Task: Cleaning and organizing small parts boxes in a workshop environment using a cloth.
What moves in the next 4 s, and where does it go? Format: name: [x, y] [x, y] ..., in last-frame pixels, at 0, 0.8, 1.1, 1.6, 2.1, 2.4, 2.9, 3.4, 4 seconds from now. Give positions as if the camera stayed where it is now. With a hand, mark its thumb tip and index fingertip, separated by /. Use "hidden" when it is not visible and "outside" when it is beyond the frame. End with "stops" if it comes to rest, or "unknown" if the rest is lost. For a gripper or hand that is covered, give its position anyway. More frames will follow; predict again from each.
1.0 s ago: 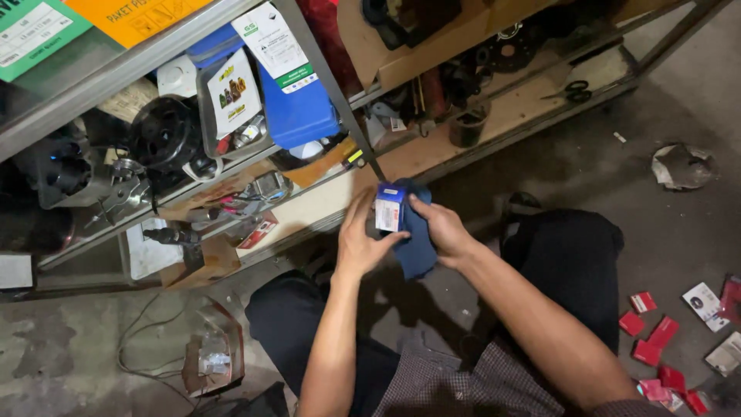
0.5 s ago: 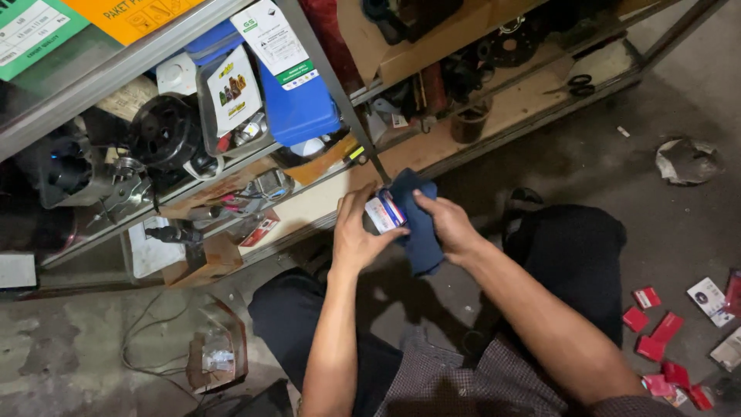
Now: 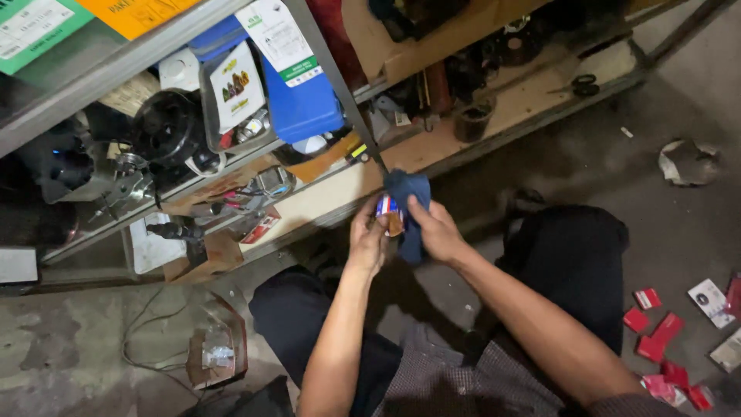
small blue, white and red parts box: [389, 214] [368, 218] [371, 214] [359, 197] [381, 201] [387, 202] [379, 208] [386, 199] [396, 216]
dark blue cloth: [410, 211] [386, 212] [395, 207] [392, 204] [405, 225] [409, 220] [403, 209] [411, 208] [425, 198]
left hand: [393, 217]/[385, 193] [358, 213]/[370, 205] [348, 216]/[372, 204] [347, 204]/[361, 188] [392, 215]/[366, 179] [398, 224]/[368, 185] [364, 207]/[361, 201] [387, 210]/[372, 192] [397, 234]/[380, 194]
right hand: [412, 197]/[396, 199] [389, 219]/[395, 182] [389, 216]/[387, 187] [390, 210]/[381, 200] [416, 192]/[394, 195] [401, 206]/[394, 199] [403, 221]/[391, 201] [406, 213]/[400, 192] [419, 186]/[409, 186]

